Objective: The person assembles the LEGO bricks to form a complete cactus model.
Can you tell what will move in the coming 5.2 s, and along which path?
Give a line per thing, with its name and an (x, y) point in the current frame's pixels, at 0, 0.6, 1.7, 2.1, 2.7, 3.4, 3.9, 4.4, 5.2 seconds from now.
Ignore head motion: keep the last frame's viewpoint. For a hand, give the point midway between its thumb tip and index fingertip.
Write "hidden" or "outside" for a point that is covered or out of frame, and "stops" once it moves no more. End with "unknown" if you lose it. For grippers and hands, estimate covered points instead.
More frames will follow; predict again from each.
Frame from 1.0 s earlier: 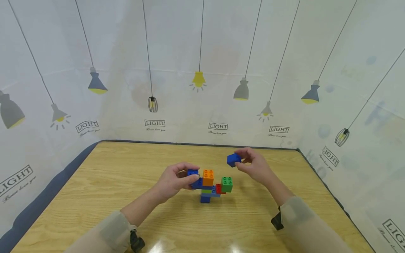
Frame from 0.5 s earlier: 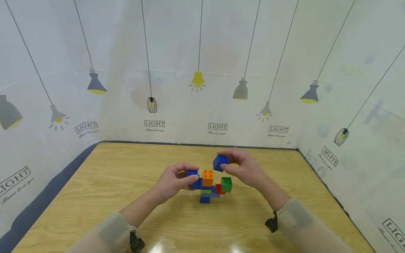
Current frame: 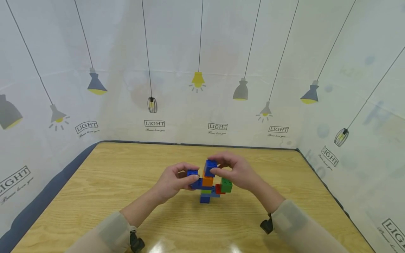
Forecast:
right hand: (210, 163) (209, 163) (207, 164) (207, 164) (208, 164) (208, 164) (208, 164) (214, 161) (226, 184)

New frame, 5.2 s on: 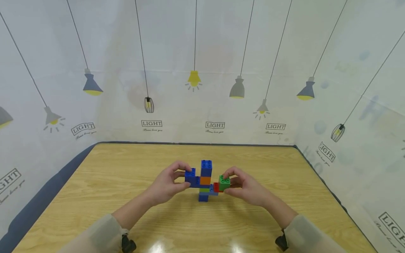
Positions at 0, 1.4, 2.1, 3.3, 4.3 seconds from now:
blue square LEGO brick: (206, 168) (205, 153) (202, 153) (203, 161) (203, 161)
multicolored LEGO cactus model: (204, 186) (204, 178) (203, 176) (204, 180) (203, 179)
green and red LEGO branch piece: (223, 184) (221, 174) (219, 172) (219, 176) (220, 177)
left hand: (192, 175) (194, 162) (193, 163) (192, 169) (194, 168)
right hand: (224, 182) (220, 172) (218, 170) (219, 174) (220, 173)

